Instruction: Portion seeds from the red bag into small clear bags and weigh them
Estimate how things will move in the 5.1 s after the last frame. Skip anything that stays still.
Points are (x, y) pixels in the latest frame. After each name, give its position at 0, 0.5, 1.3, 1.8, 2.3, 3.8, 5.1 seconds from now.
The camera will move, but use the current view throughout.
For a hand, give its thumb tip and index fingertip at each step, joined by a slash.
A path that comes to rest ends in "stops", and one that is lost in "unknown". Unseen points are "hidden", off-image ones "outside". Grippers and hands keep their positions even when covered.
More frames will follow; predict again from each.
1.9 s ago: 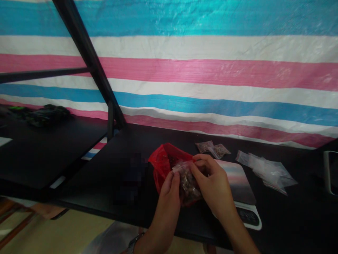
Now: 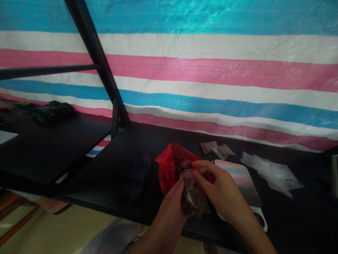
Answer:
small clear zip bag of seeds: (194, 195) (191, 193) (191, 171) (197, 176) (237, 179) (234, 180) (191, 187)
right hand: (194, 171)/(190, 166) (192, 172)/(187, 166) (203, 169)/(199, 172) (207, 168)/(203, 171) (244, 163)/(243, 170) (249, 163)/(243, 162) (188, 170)/(183, 168)

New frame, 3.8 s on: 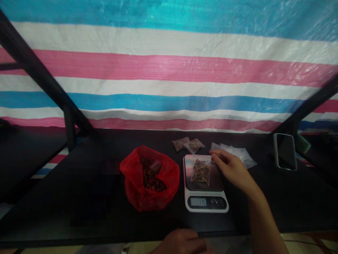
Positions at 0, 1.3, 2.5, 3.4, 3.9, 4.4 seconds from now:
small clear zip bag of seeds: (201, 172) (158, 190) (163, 185) (169, 173) (172, 176) (173, 177)
right hand: (211, 154)/(208, 154) (147, 175)/(145, 173) (156, 174)/(155, 171) (177, 166)/(177, 173) (177, 167)/(175, 171) (177, 168)/(174, 173)

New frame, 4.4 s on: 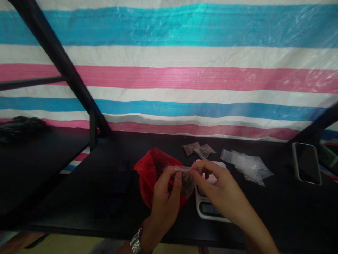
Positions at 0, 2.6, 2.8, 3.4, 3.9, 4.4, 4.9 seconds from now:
small clear zip bag of seeds: (185, 181) (214, 180) (210, 181) (177, 189) (172, 196) (172, 200) (171, 201)
left hand: (180, 171)/(186, 174) (202, 237)/(213, 243) (184, 198)/(188, 188) (172, 181)/(175, 179) (168, 187)/(176, 185) (166, 182)/(180, 187) (164, 182)/(179, 200)
right hand: (191, 171)/(188, 176) (219, 165)/(217, 160) (215, 169)/(213, 163) (174, 173)/(173, 166) (167, 176)/(165, 175) (168, 180)/(164, 179) (170, 179)/(165, 179)

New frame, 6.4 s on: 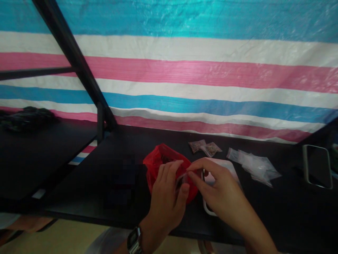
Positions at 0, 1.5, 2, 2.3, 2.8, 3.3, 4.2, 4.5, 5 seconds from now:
small clear zip bag of seeds: (183, 181) hidden (216, 176) (216, 176) (218, 175) (205, 185) (193, 179) (198, 181) (206, 159)
red plastic bag of seeds: (167, 171) (170, 168) (170, 168) (171, 166) stops
left hand: (188, 181)/(185, 164) (171, 186)/(178, 175) (168, 191)/(180, 184) (171, 186)/(180, 176) (182, 192)/(194, 187) (199, 178)/(201, 176) (186, 171)/(188, 173) (188, 174)/(190, 178) (178, 173)/(184, 169)
right hand: (191, 171)/(186, 173) (200, 167)/(191, 162) (229, 153)/(222, 149) (252, 158)/(245, 156) (230, 164)/(227, 169) (213, 169)/(213, 179) (192, 171)/(193, 176) (193, 173)/(191, 175) (210, 148)/(208, 149)

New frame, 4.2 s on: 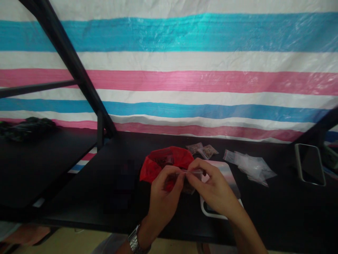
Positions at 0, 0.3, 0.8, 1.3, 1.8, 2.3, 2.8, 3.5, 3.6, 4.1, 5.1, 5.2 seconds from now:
small clear zip bag of seeds: (189, 181) (192, 182) (200, 162) (203, 153) (199, 151) stops
small clear zip bag: (230, 157) (230, 157) (230, 156) (230, 156) (230, 156) (196, 148) (188, 175) (189, 185) (185, 190) (170, 183) (158, 199) (161, 196)
left hand: (182, 173)/(184, 175) (183, 176)/(185, 180) (174, 176)/(180, 171) (169, 175)/(178, 172) (176, 177)/(187, 179) (178, 177)/(189, 182) (199, 183)/(184, 157) (190, 177)/(182, 156) (187, 175)/(181, 156) (168, 165)/(186, 166) (169, 180)/(184, 185) (168, 180)/(186, 187)
right hand: (187, 173)/(189, 178) (188, 175)/(186, 177) (204, 150)/(202, 152) (207, 145)/(204, 148) (230, 158)/(227, 158) (203, 151)/(201, 153) (199, 183)/(194, 185) (189, 176)/(182, 176) (188, 176)/(182, 176) (178, 172)/(175, 181) (167, 185)/(169, 197) (168, 176)/(170, 188)

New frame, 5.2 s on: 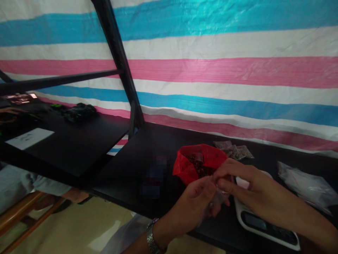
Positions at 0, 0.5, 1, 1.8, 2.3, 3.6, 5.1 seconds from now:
small clear zip bag: (215, 199) (212, 199) (211, 202) (207, 174) (207, 171) (197, 166) (200, 198)
small clear scoop cup: (199, 157) (202, 161) (205, 173) (216, 160) (213, 160) (215, 154) (210, 178)
left hand: (216, 182)/(229, 192) (224, 201)/(221, 188) (224, 204)/(224, 196) (219, 175)/(209, 160) (216, 172)/(210, 154) (202, 160)/(197, 149) (208, 197)/(206, 186)
right hand: (213, 176)/(213, 189) (199, 164)/(198, 162) (200, 175)/(200, 177) (221, 153)/(218, 154) (214, 161)/(213, 157) (213, 156)/(216, 157) (207, 178)/(206, 182)

